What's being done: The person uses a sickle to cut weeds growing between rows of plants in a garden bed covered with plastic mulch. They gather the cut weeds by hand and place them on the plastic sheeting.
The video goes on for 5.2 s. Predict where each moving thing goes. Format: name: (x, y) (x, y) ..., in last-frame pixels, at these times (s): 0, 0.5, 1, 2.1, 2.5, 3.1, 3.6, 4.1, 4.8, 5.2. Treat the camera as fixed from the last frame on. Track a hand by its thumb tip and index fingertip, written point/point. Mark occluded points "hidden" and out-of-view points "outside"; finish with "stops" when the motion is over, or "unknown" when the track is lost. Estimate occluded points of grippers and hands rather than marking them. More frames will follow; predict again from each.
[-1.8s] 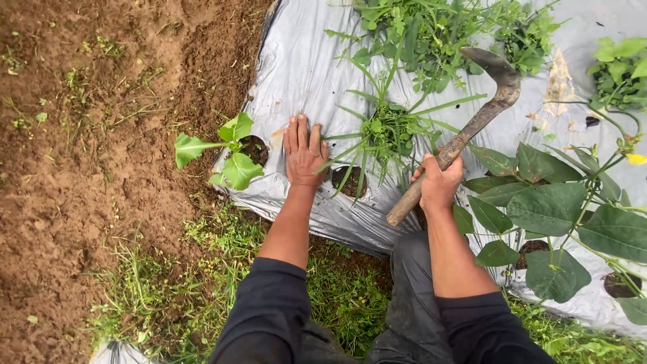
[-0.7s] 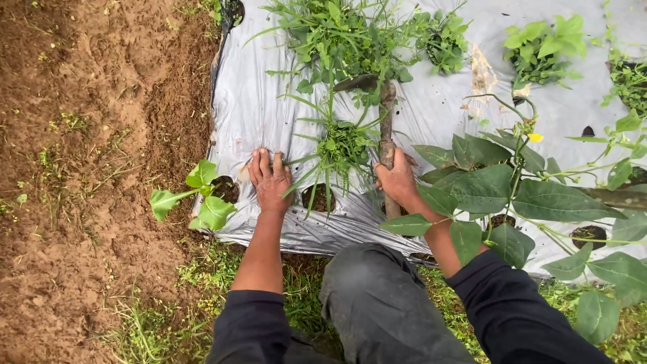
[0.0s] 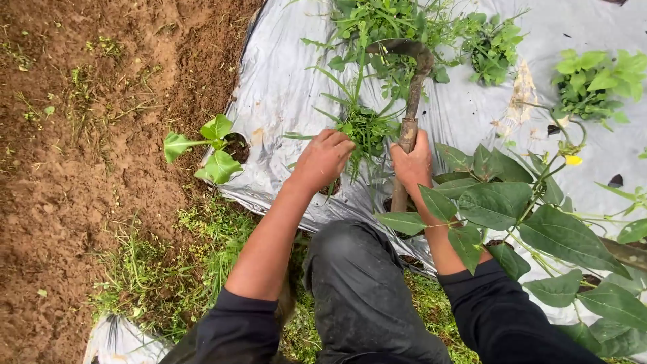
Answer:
sickle with wooden handle: (411, 111) (455, 107) (425, 136) (437, 150) (441, 153) (438, 160) (446, 161) (441, 160) (433, 158) (459, 169)
left hand: (350, 151)/(353, 147) (354, 177)/(393, 152) (372, 151)/(384, 136) (355, 138)/(367, 135) (376, 146)/(356, 149) (369, 128)/(365, 128) (362, 127)/(357, 127) (352, 136)/(352, 128) (347, 263)/(347, 251) (395, 144)/(407, 135)
right hand: (396, 145)/(402, 143) (431, 147)/(445, 135) (402, 175)/(417, 165) (419, 185)/(433, 178) (423, 188)/(438, 183) (417, 193)/(437, 184) (426, 194)/(444, 186) (422, 194)/(442, 185) (413, 195)/(433, 185) (432, 203)/(453, 201)

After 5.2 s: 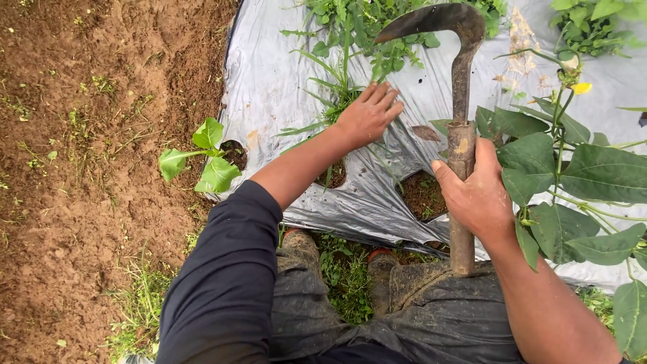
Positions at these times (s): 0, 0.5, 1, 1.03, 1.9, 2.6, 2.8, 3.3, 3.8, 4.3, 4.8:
sickle with wooden handle: (460, 116) (405, 130) (401, 129) (399, 130) (404, 130) (405, 127) (404, 133) (407, 133) (409, 124) (407, 128) (406, 121)
bunch of long-bladed grassy weeds: (344, 101) (341, 123) (343, 119) (342, 119) (341, 115) (340, 112) (342, 110) (342, 109) (338, 108) (346, 110) (344, 115)
left hand: (389, 116)/(399, 104) (341, 116)/(340, 118) (343, 127)/(343, 127) (343, 127)/(343, 127) (341, 129)/(342, 128) (336, 130)/(337, 128) (335, 129)/(336, 128) (333, 131)/(334, 130) (335, 122)/(328, 125) (341, 125)/(338, 125) (332, 132)/(329, 131)
right hand: (438, 160)/(461, 154) (406, 170)/(422, 156) (409, 160)/(422, 148) (408, 160)/(422, 147) (442, 161)/(416, 163) (445, 159)/(426, 156) (445, 173)/(418, 172) (442, 166)/(423, 166) (452, 166)/(426, 169) (440, 172)/(416, 164) (405, 155)/(420, 151)

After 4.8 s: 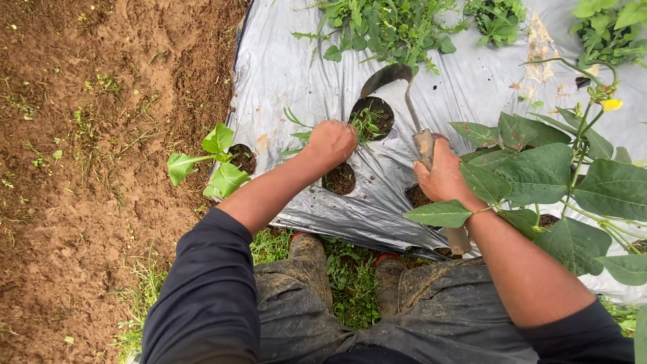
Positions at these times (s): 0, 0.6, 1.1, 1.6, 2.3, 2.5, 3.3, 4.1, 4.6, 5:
sickle with wooden handle: (419, 128) (423, 131) (412, 136) (417, 138) (455, 124) (443, 134) (434, 137) (425, 136) (349, 131) (275, 164)
bunch of long-bladed grassy weeds: (360, 127) (360, 125) (358, 128) (352, 107) (334, 94) (332, 110) (343, 114) (339, 117) (285, 139) (235, 187)
left hand: (343, 138)/(339, 136) (342, 126)/(340, 127) (340, 134)/(338, 133) (333, 111)/(333, 115) (329, 88)/(328, 101) (330, 104)/(333, 119) (343, 114)/(346, 123) (333, 104)/(342, 120) (268, 134)/(286, 152) (225, 187)/(239, 187)
right hand: (418, 164)/(432, 160) (427, 164)/(436, 159) (413, 170)/(427, 166) (424, 172)/(434, 166) (439, 177)/(443, 167) (429, 175)/(450, 160) (423, 177)/(448, 158) (420, 172)/(441, 157) (349, 175)/(361, 163) (289, 208)/(298, 190)

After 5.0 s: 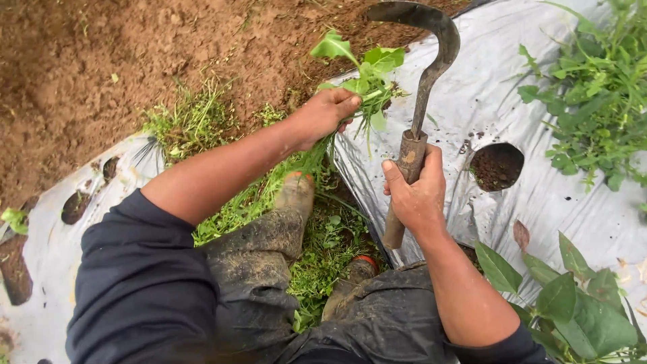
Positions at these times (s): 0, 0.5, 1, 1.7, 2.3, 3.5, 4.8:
sickle with wooden handle: (418, 119) (387, 160) (318, 172) (288, 164) (295, 161) (301, 173) (293, 174)
bunch of long-bladed grassy weeds: (362, 103) (328, 114) (257, 158) (229, 148) (222, 146) (230, 144) (236, 144)
left hand: (357, 96)/(362, 107) (314, 121)/(323, 121) (250, 159)/(260, 160) (222, 150)/(230, 147) (217, 148)/(225, 149) (225, 146)/(231, 150) (228, 152)/(237, 155)
right hand: (390, 159)/(407, 154) (360, 201)/(382, 188) (313, 210)/(340, 193) (285, 185)/(305, 176) (297, 183)/(313, 175) (320, 186)/(325, 172) (312, 194)/(323, 191)

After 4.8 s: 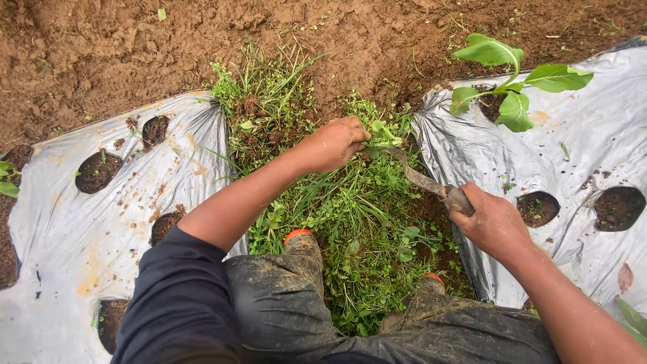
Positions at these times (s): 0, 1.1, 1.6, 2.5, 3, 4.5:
sickle with wooden handle: (427, 183) (438, 181) (467, 165) (437, 169) (430, 173) (416, 178)
bunch of long-bladed grassy weeds: (372, 138) (361, 139) (356, 124) (366, 129) (372, 127) (376, 125)
left hand: (362, 146)/(364, 150) (320, 146)/(359, 137) (347, 133)/(352, 128) (356, 121)/(353, 123) (373, 130)/(358, 132) (372, 134)/(354, 132)
right hand: (457, 211)/(465, 209) (452, 209)/(465, 207) (463, 195)/(476, 201) (441, 197)/(456, 192) (433, 201)/(449, 197) (419, 204)/(433, 200)

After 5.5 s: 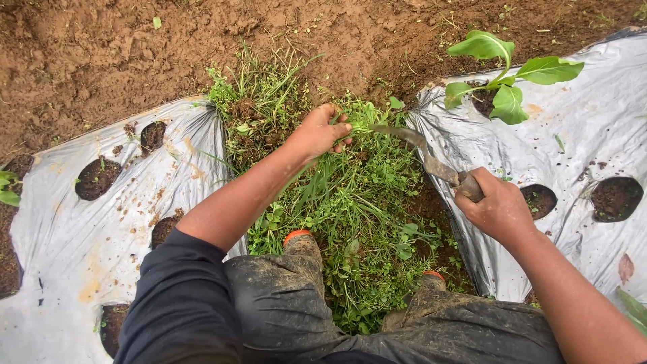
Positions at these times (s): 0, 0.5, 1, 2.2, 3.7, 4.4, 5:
sickle with wooden handle: (443, 172) (424, 199) (425, 195) (446, 192) (455, 194) (464, 166) (460, 167)
bunch of long-bladed grassy weeds: (353, 127) (362, 134) (362, 139) (363, 136) (359, 155) (353, 146) (359, 145)
left hand: (347, 128)/(346, 121) (352, 144)/(353, 138) (357, 149)/(358, 146) (348, 152)/(340, 153) (339, 147)/(346, 159) (352, 141)/(356, 146) (356, 146)/(360, 137)
right hand: (462, 196)/(470, 189) (459, 198)/(464, 192) (465, 198)/(465, 187) (482, 194)/(488, 192) (490, 201)/(494, 200) (480, 194)/(485, 193) (470, 196)/(477, 197)

